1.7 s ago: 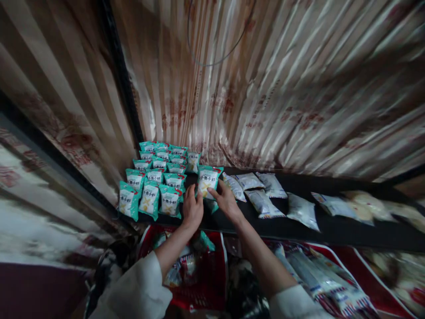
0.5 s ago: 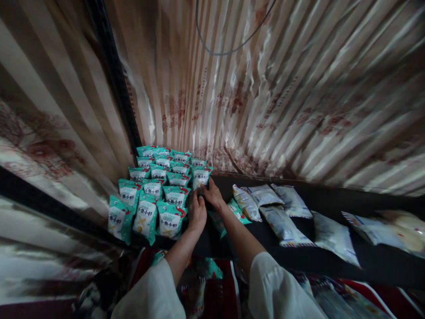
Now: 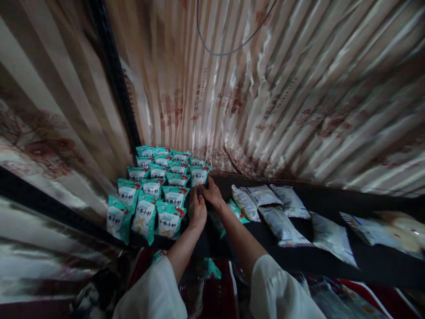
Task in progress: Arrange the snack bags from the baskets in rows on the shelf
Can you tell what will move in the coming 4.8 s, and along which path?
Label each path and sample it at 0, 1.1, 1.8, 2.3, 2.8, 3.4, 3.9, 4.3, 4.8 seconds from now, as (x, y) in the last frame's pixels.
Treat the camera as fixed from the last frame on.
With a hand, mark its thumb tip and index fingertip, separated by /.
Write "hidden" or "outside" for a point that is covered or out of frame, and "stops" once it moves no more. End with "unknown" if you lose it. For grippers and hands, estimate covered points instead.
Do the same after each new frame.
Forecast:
teal and white snack bag: (233, 214) (227, 221) (215, 230) (218, 226) (208, 196) (201, 191) stops
left hand: (199, 196)/(197, 188) (222, 239)/(219, 215) (203, 239)/(210, 238) (199, 233)/(208, 235) (199, 223)/(201, 217) (197, 214)/(196, 206) stops
right hand: (201, 185)/(204, 175) (234, 219)/(229, 208) (232, 234)/(229, 225) (224, 242)/(224, 227) (210, 206)/(216, 194) (203, 201)/(206, 190) (201, 201)/(205, 190) (206, 194)/(210, 187) (207, 194)/(208, 188)

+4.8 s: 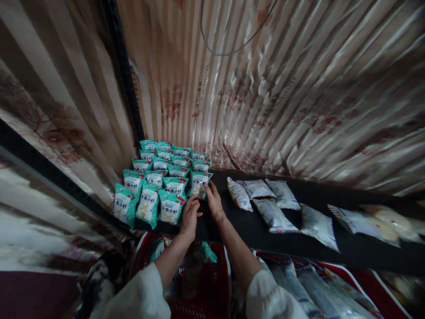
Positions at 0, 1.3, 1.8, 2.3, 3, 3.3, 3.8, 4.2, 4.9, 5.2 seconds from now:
teal and white snack bag: (158, 249) hidden (156, 248) (157, 252) (187, 280) (200, 261) (209, 206) (200, 198) stops

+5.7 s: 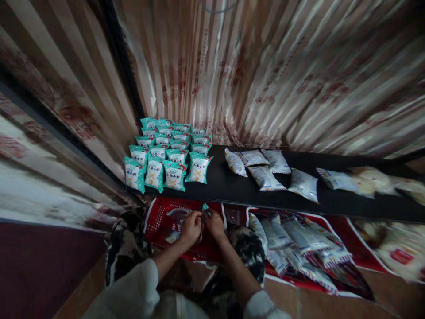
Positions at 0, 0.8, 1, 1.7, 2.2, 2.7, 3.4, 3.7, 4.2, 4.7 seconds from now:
teal and white snack bag: (205, 213) (197, 221) (192, 221) (190, 233) (182, 253) (195, 236) (203, 181) (202, 180) stops
left hand: (197, 219)/(203, 216) (188, 219)/(190, 223) (183, 214)/(188, 219) (189, 231)/(189, 226) (189, 257)/(191, 250) (195, 222)/(198, 219) (188, 204)/(189, 197) (187, 203)/(190, 196) (190, 204)/(194, 196) (191, 203)/(194, 193)
right hand: (207, 213)/(206, 210) (205, 217)/(202, 216) (199, 225)/(196, 224) (202, 242)/(195, 232) (195, 264)/(186, 238) (197, 252)/(197, 233) (200, 188)/(207, 177) (199, 187)/(203, 179) (197, 186)/(203, 177) (196, 190)/(208, 176)

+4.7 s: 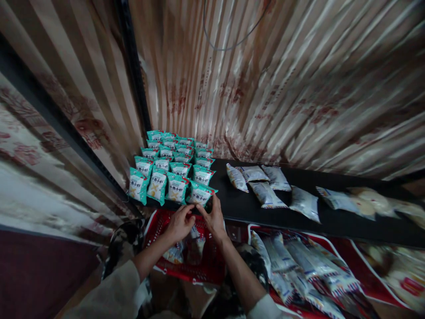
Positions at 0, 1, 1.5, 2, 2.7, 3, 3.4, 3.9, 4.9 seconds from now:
right hand: (199, 204)/(210, 191) (204, 196)/(207, 185) (218, 181)/(206, 176) unknown

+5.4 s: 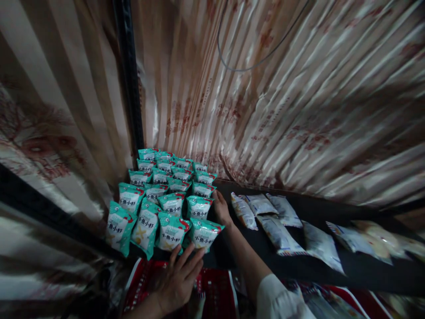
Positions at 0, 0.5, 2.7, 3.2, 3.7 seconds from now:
right hand: (216, 191)/(208, 189) (207, 190)/(207, 185) unknown

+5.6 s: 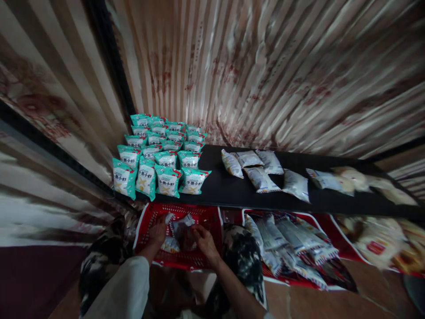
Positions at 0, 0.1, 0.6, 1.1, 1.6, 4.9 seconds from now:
orange and white snack bag: hidden (169, 220) (179, 226) (203, 233) (241, 225) (213, 141)
right hand: (192, 229)/(191, 230) (193, 229)/(191, 231) (193, 229)/(190, 230) (217, 241)/(213, 227) (257, 239)/(249, 221) (219, 145)/(218, 141)

